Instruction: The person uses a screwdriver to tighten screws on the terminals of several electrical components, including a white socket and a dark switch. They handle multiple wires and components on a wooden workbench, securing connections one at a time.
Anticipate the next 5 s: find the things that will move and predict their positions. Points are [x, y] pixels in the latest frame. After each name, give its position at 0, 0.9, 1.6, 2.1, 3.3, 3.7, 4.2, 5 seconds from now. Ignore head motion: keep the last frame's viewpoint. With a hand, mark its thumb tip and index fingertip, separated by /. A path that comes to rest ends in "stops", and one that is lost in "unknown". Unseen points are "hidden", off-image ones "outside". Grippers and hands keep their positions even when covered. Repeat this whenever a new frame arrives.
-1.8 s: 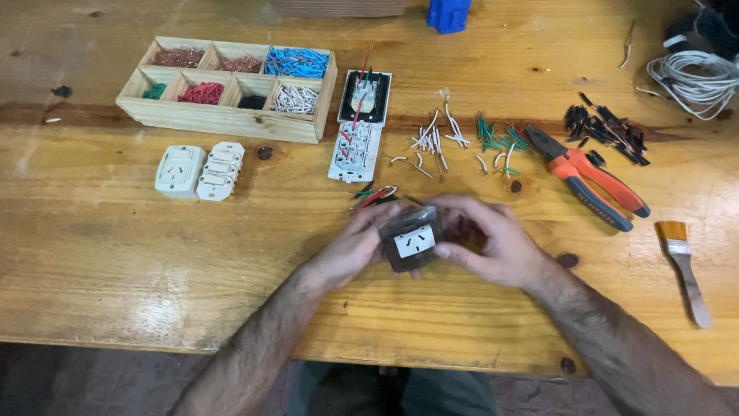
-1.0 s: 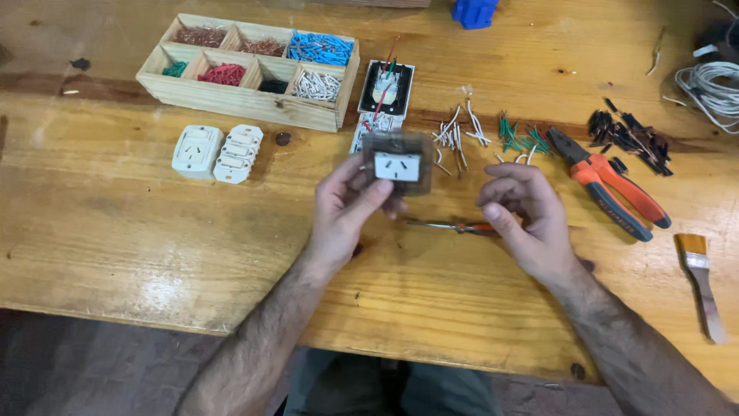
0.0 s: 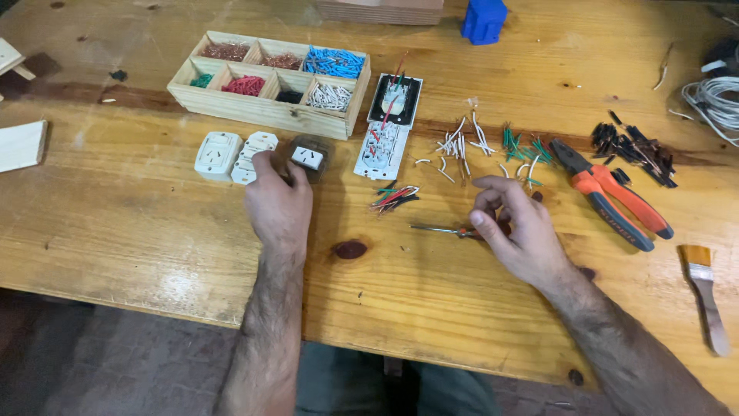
white switch plate: [381, 150] [381, 150] [381, 150] [392, 140] [403, 166] [407, 175] [422, 192] [425, 195]
left hand: [289, 163]/[275, 157] [326, 178]/[272, 160] [384, 175]/[353, 143] [393, 156]/[354, 114] [366, 168]/[397, 128] [375, 172]/[415, 127] [398, 190]/[427, 133] [405, 195]/[426, 140]
right hand: [476, 213]/[478, 184] [455, 244]/[453, 228] [455, 242]/[457, 229] [455, 244]/[455, 229] [469, 222]/[472, 190] [454, 224]/[474, 177] [393, 238]/[433, 173] [402, 236]/[428, 184]

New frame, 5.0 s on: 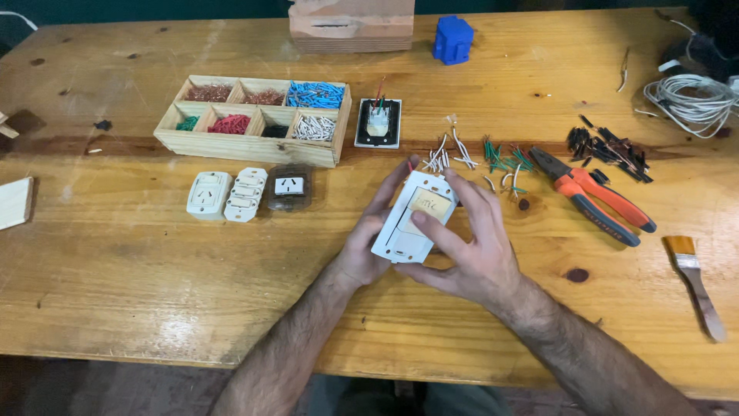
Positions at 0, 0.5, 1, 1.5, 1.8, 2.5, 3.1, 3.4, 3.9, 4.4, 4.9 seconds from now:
left hand: [395, 217]/[410, 162] [396, 225]/[413, 168] [393, 218]/[415, 166] [399, 214]/[419, 168] [398, 216]/[420, 169] [393, 208]/[416, 170] [399, 206]/[423, 174] [398, 202]/[423, 170] [394, 201]/[418, 172] stops
right hand: [397, 258]/[416, 206] [400, 261]/[410, 219] [400, 266]/[446, 209] [401, 265]/[445, 207] [407, 266]/[416, 222] [400, 264]/[408, 221] [401, 266]/[437, 228] [399, 267]/[424, 226] [402, 275]/[396, 242] [402, 270]/[397, 240] [407, 270]/[410, 241]

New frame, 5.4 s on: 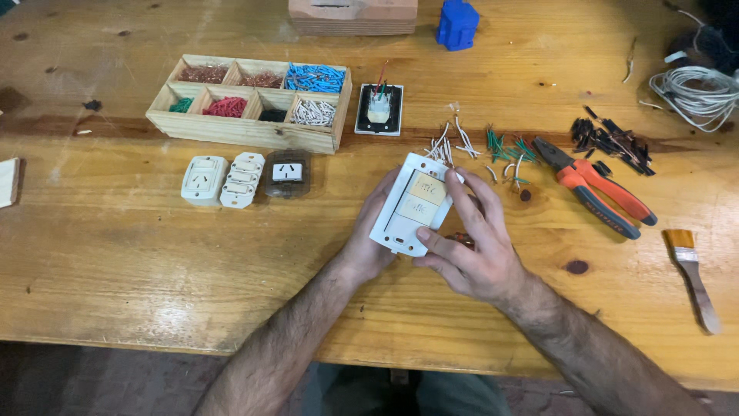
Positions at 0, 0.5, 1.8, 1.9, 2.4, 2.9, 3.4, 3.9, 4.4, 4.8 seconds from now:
white switch plate: [413, 206] [416, 208] [401, 200] [395, 197] [352, 180] [352, 183] [345, 192] [346, 191] [347, 200] [343, 197]
orange-handled screwdriver: [457, 238] [457, 238] [457, 238] [457, 238] [457, 238] [457, 238] [455, 237] [457, 219] [455, 215] [458, 203]
left hand: [395, 181]/[421, 166] [393, 188]/[418, 162] [408, 205]/[384, 153] [402, 200]/[380, 148] [357, 184]/[324, 149] [368, 191]/[326, 156] [280, 164]/[287, 151] [334, 218]/[317, 138] [355, 225]/[339, 163] [357, 224]/[333, 169]
right hand: [416, 259]/[417, 232] [409, 263]/[440, 214] [452, 220]/[468, 175] [450, 218]/[464, 176] [438, 226]/[448, 188] [435, 230]/[440, 201] [462, 251]/[464, 225] [469, 230]/[472, 215] [467, 227]/[467, 211] [463, 215]/[463, 205]

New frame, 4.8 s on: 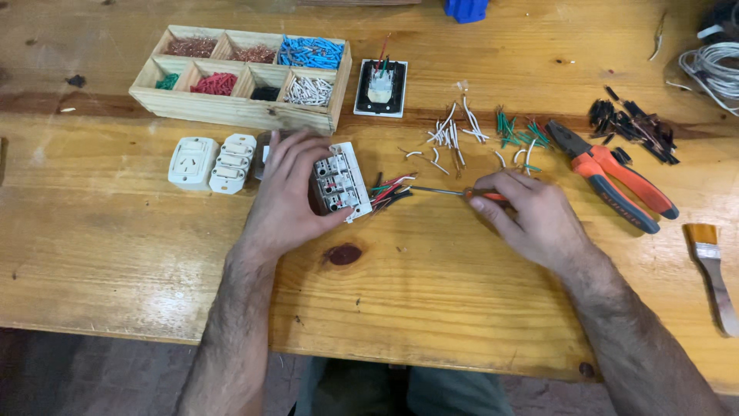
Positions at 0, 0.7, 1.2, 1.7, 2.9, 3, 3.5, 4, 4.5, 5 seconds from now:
white switch plate: [341, 183] [405, 224] [404, 227] [407, 228] [400, 218] [401, 220] stops
orange-handled screwdriver: [465, 193] [477, 204] [476, 208] [479, 210] [480, 220] [475, 221] [474, 224] stops
left hand: [355, 212]/[330, 152] [402, 261]/[416, 192] [405, 261]/[417, 197] [408, 264]/[420, 200] [397, 255]/[411, 192] [401, 256]/[414, 194] stops
right hand: [470, 204]/[470, 193] [476, 207]/[475, 202] [470, 216]/[477, 200] [467, 222]/[486, 204] [476, 230]/[485, 216] [471, 234]/[481, 218] [470, 238]/[478, 221] [466, 239]/[475, 220] [465, 229]/[480, 236] [467, 223]/[479, 237]

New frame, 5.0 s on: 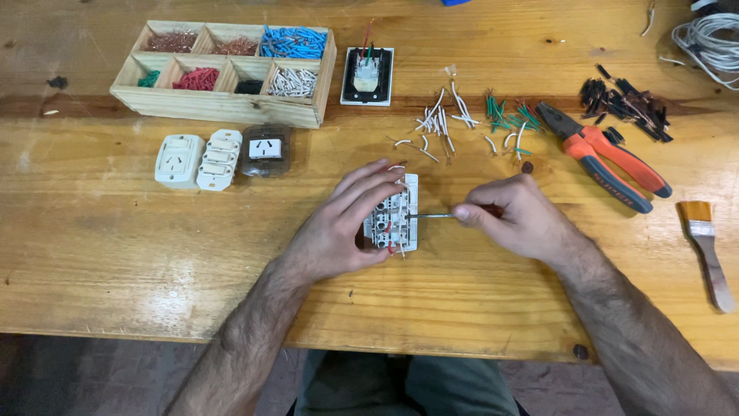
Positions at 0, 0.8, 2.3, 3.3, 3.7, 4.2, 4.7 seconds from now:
white switch plate: [393, 215] [394, 215] [400, 219] [419, 250] [403, 219] [405, 222] [417, 248]
orange-handled screwdriver: [461, 214] [467, 214] [482, 193] [475, 195] [440, 186] stops
left hand: [396, 249]/[404, 185] [391, 248]/[406, 184] [396, 256]/[407, 188] [415, 285]/[426, 217] [403, 256]/[407, 187] [402, 256]/[410, 190] [413, 281]/[422, 207]
right hand: [457, 211]/[470, 225] [451, 229]/[461, 215] [470, 197]/[476, 188] [461, 207]/[466, 191] [452, 218]/[454, 210] [444, 214]/[443, 208] [434, 223]/[431, 223]

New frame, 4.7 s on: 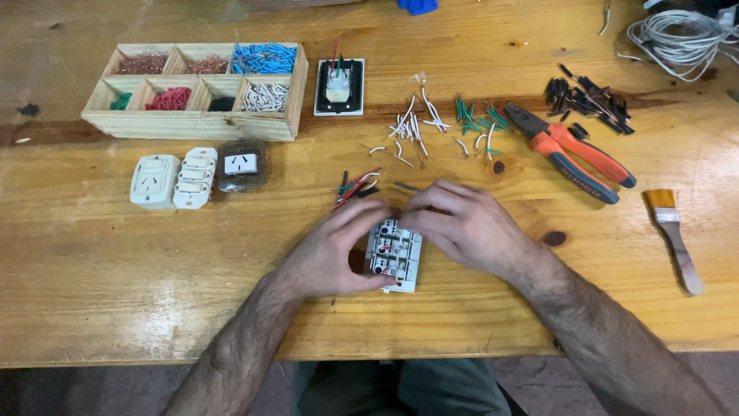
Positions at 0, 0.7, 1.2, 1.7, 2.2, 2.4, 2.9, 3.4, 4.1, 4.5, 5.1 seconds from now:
orange-handled screwdriver: [406, 187] [406, 187] [406, 187] [406, 187] [406, 187] [406, 187] [406, 187] [406, 187] [406, 187] [438, 201] [448, 218]
short white wire: hidden hidden hidden [423, 209] [389, 219] [385, 220] [383, 216] [384, 213] [358, 185] stops
left hand: [392, 286]/[396, 212] [389, 293]/[391, 186] [393, 292]/[397, 194] [392, 291]/[395, 200] [383, 233]/[385, 222] [376, 226]/[377, 220] [369, 213]/[368, 215] [374, 213]/[373, 208] [345, 191]/[346, 188] [329, 191]/[330, 180] [402, 302]/[398, 220]
right hand: [407, 227]/[405, 228] [407, 229]/[412, 236] [410, 226]/[415, 234] [433, 200]/[432, 199] [404, 220]/[403, 210] [400, 225]/[397, 214] [399, 209]/[410, 217] [400, 215]/[400, 213] [413, 205]/[414, 195] [447, 218]/[460, 196] [458, 222]/[456, 212]

